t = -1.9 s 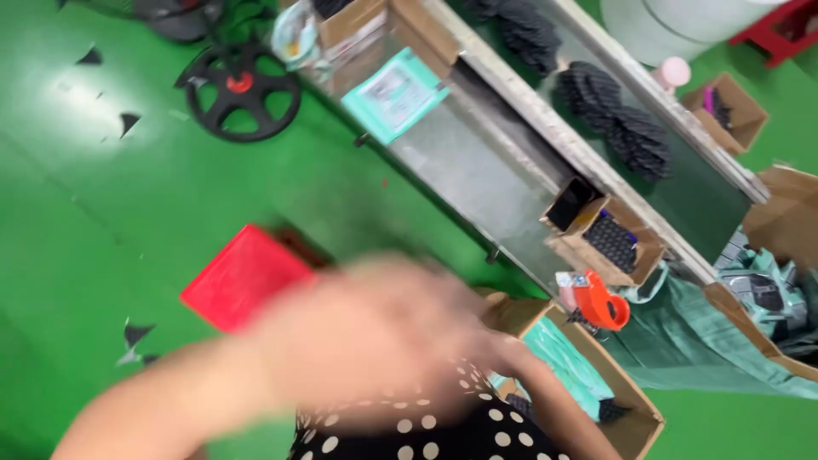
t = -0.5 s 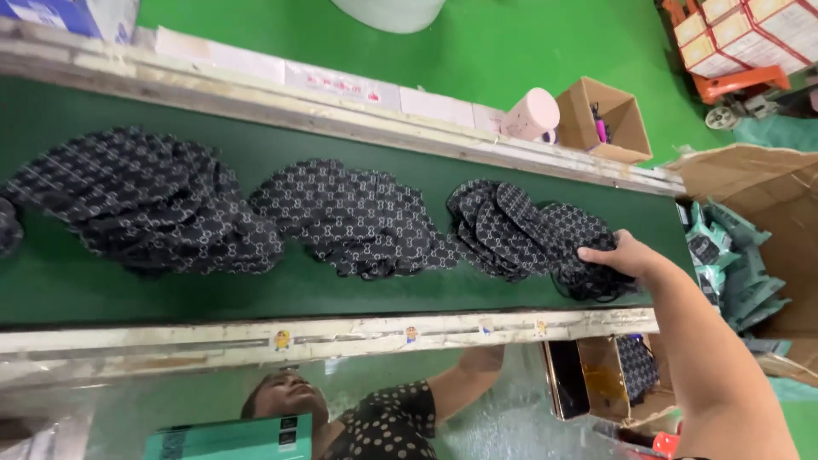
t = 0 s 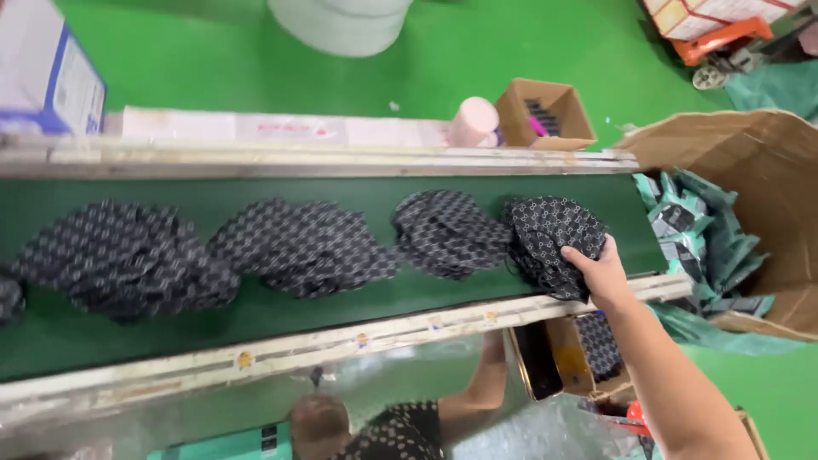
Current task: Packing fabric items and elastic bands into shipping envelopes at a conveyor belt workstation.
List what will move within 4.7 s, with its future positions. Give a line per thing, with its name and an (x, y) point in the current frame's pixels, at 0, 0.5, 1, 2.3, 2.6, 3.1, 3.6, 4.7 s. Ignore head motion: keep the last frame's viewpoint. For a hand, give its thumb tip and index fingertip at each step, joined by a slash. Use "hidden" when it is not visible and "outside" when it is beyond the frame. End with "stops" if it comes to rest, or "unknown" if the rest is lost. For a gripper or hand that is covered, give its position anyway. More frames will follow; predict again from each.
stack of black patterned masks: (556, 243) outside outside hidden hidden hidden outside hidden
teal printed plastic pouch: (224, 447) (224, 447) (224, 447) (224, 447) (224, 447) (224, 447) outside outside
right hand: (566, 249)/(582, 230) (681, 415)/(680, 372) outside/(739, 441) outside/(528, 403) outside/(513, 437) outside/(488, 451) outside outside/(483, 443)

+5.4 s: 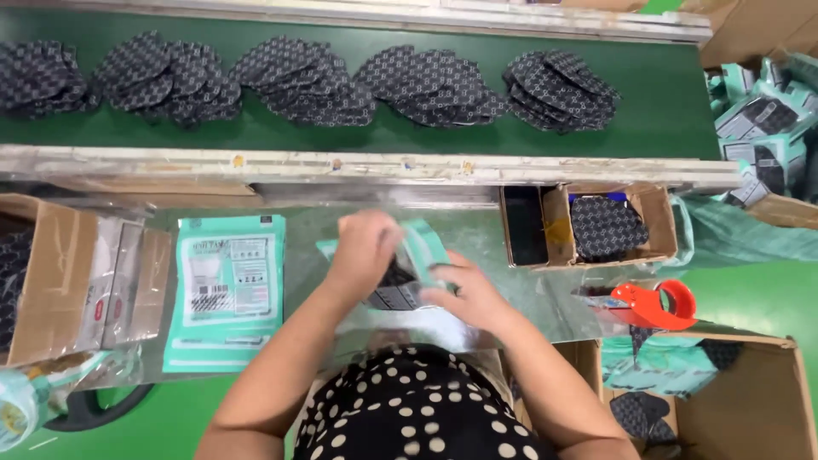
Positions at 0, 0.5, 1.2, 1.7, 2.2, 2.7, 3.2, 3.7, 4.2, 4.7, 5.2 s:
stack of black patterned masks: (561, 91) (561, 91) (559, 62) (445, 137) (401, 265) (400, 281) (416, 252) (426, 242) (385, 302) (384, 304) (487, 167)
teal printed plastic pouch: (394, 266) (411, 282) (781, 61) hidden hidden hidden hidden hidden hidden hidden hidden
teal printed plastic pouch: (229, 279) (229, 279) (229, 279) (229, 279) (229, 279) (229, 279) (220, 256) (337, 255) (372, 298) (390, 300) (500, 162)
left hand: (405, 236)/(401, 235) (412, 259)/(409, 256) (383, 269)/(373, 240) (423, 265)/(428, 222) (396, 299)/(388, 230) (350, 278)/(354, 244) (271, 235)/(259, 229) (378, 279)/(390, 263) (391, 247)/(396, 246) (402, 268)/(397, 264) (374, 241)/(370, 228)
right hand: (427, 286)/(424, 269) (428, 272)/(429, 263) (545, 119)/(587, 63) (509, 161)/(497, 129) (408, 294)/(443, 220) (419, 263)/(412, 243) (424, 277)/(420, 257) (411, 274)/(410, 264) (401, 297)/(398, 289) (411, 270)/(409, 262) (521, 199)/(516, 200)

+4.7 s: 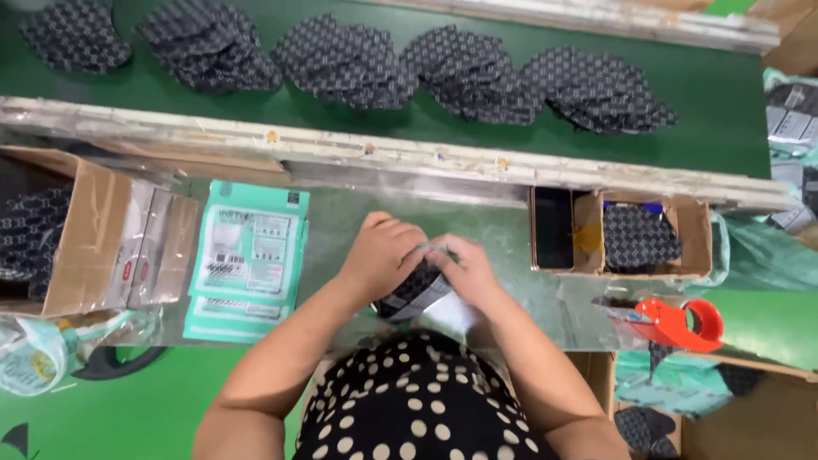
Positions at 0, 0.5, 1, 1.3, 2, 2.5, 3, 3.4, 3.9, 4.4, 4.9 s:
stack of black patterned masks: (409, 287) (525, 162) hidden hidden hidden hidden hidden hidden hidden hidden hidden
stack of black patterned masks: (597, 89) (597, 89) (612, 50) (480, 110) (420, 236) (446, 243) (461, 219) (438, 230) (407, 277) (413, 257) (422, 275)
teal printed plastic pouch: (412, 284) (533, 154) outside hidden hidden hidden hidden hidden hidden hidden hidden
teal printed plastic pouch: (252, 243) (252, 243) (252, 243) (252, 243) (252, 243) (249, 235) (361, 213) (398, 262) (395, 272) (397, 252) (417, 269)
left hand: (425, 252)/(421, 248) (400, 223)/(397, 210) (386, 232)/(386, 221) (432, 232)/(442, 204) (400, 256)/(407, 210) (275, 207)/(259, 198) (385, 254)/(392, 245) (386, 225)/(381, 211) (425, 237)/(423, 227) (420, 231)/(413, 219) (433, 250)/(430, 240)
right hand: (433, 255)/(430, 247) (551, 193)/(545, 194) (612, 95)/(616, 58) (536, 151)/(530, 123) (419, 273)/(428, 229) (440, 259)/(435, 244) (431, 246)/(432, 232) (437, 254)/(434, 240) (415, 291)/(408, 281) (438, 269)/(434, 251) (440, 251)/(438, 237)

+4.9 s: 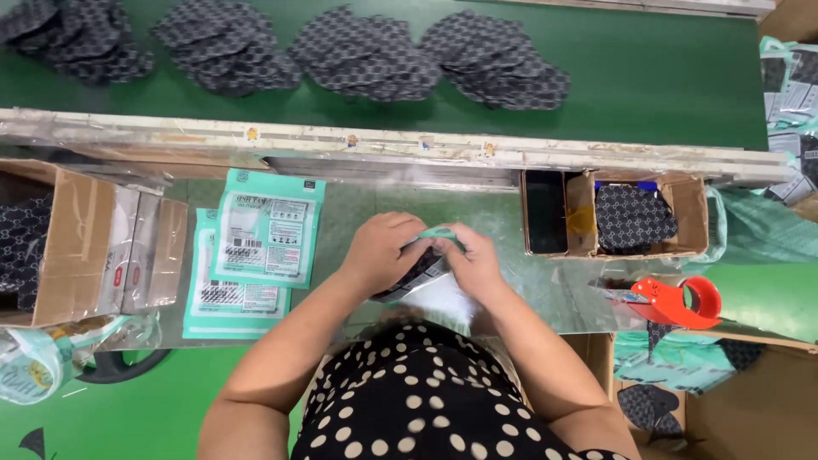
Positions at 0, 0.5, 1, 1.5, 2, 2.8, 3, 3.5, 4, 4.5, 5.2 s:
stack of black patterned masks: (414, 270) (420, 260) (675, 107) hidden hidden hidden hidden hidden hidden hidden hidden
stack of black patterned masks: (495, 60) (495, 60) (495, 60) (629, 32) (429, 190) (431, 245) (438, 240) (445, 225) (428, 232) (392, 263) (417, 277)
teal printed plastic pouch: (412, 264) (411, 259) (663, 103) outside hidden hidden hidden hidden hidden hidden hidden
teal printed plastic pouch: (266, 229) (266, 229) (266, 229) (266, 229) (266, 229) (265, 224) (264, 223) (347, 220) (397, 264) (397, 257) (426, 271)
left hand: (427, 244)/(424, 234) (427, 238)/(422, 231) (401, 224)/(398, 202) (389, 239)/(388, 222) (395, 217)/(401, 185) (294, 189)/(286, 176) (294, 194)/(279, 188) (385, 249)/(395, 241) (389, 221)/(387, 221) (413, 222)/(401, 220) (439, 237)/(436, 233)
right hand: (435, 245)/(433, 232) (441, 244)/(441, 236) (595, 157)/(593, 151) (623, 77)/(633, 42) (437, 239)/(460, 184) (444, 262)/(436, 246) (441, 260)/(434, 243) (430, 240)/(433, 225) (426, 271)/(422, 259) (428, 273)/(428, 260) (461, 250)/(458, 244)

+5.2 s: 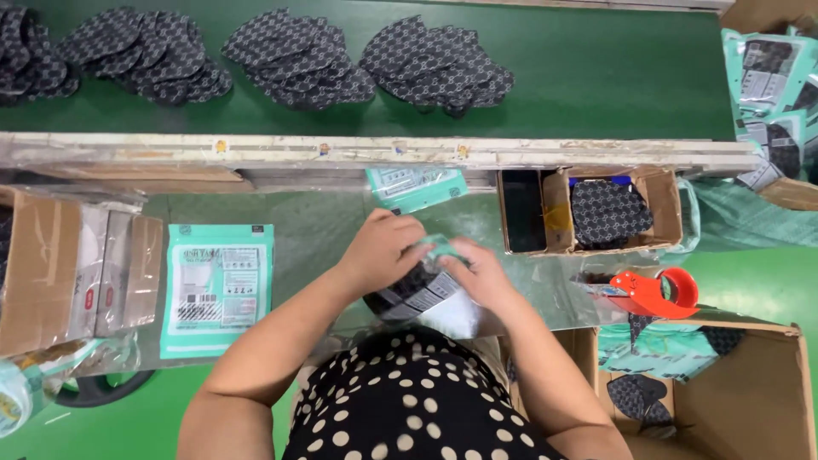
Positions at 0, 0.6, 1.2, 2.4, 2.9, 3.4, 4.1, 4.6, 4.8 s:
stack of black patterned masks: (437, 66) (489, 112) (467, 259) (455, 259) (479, 250) (469, 247) (424, 286) (417, 292) (427, 285)
teal printed plastic pouch: (412, 281) (771, 11) hidden hidden hidden hidden hidden hidden hidden
teal printed plastic pouch: (417, 188) (417, 188) (401, 184) (388, 272) (386, 275) (392, 251) (398, 277) (414, 285) (417, 280)
left hand: (424, 245)/(420, 240) (465, 134)/(483, 106) (432, 239)/(439, 199) (427, 265)/(428, 219) (405, 257)/(395, 243) (415, 279)/(427, 269) (436, 247)/(436, 249) (437, 259)/(432, 253) (439, 256)/(434, 252)
right hand: (446, 255)/(443, 248) (525, 226)/(573, 194) (473, 275)/(471, 252) (453, 269)/(477, 228) (475, 267)/(470, 253) (452, 265)/(454, 256) (419, 300)/(414, 280) (445, 274)/(449, 249) (437, 265)/(435, 261)

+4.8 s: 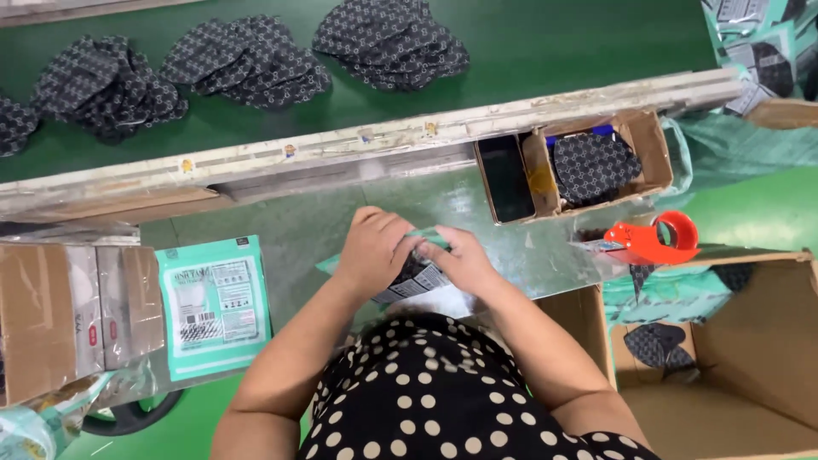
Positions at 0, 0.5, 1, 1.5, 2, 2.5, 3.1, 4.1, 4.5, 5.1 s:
stack of black patterned masks: (409, 271) (406, 270) (402, 261) outside hidden hidden hidden hidden hidden hidden
stack of black patterned masks: (390, 42) (390, 42) (390, 42) (401, 34) (412, 233) (417, 240) (418, 256) (429, 225) (404, 235) (374, 276)
teal printed plastic pouch: (399, 267) (405, 265) (414, 261) outside hidden hidden hidden hidden hidden hidden
teal printed plastic pouch: (213, 307) (213, 307) (213, 307) (213, 307) (213, 307) (213, 307) (213, 307) (312, 242) (359, 286) (376, 266)
left hand: (418, 239)/(412, 237) (415, 243)/(408, 238) (402, 219)/(399, 215) (423, 85)/(410, 37) (394, 246)/(396, 199) (400, 277)/(387, 192) (341, 263)/(344, 235) (376, 263)/(385, 250) (354, 232)/(354, 231) (383, 238)/(374, 236)
right hand: (422, 249)/(421, 245) (422, 251)/(419, 235) (448, 239)/(454, 237) (482, 226)/(478, 210) (429, 281)/(445, 203) (429, 260)/(458, 195) (430, 248)/(424, 231) (408, 253)/(408, 245) (406, 269)/(405, 261) (407, 261)/(404, 240)

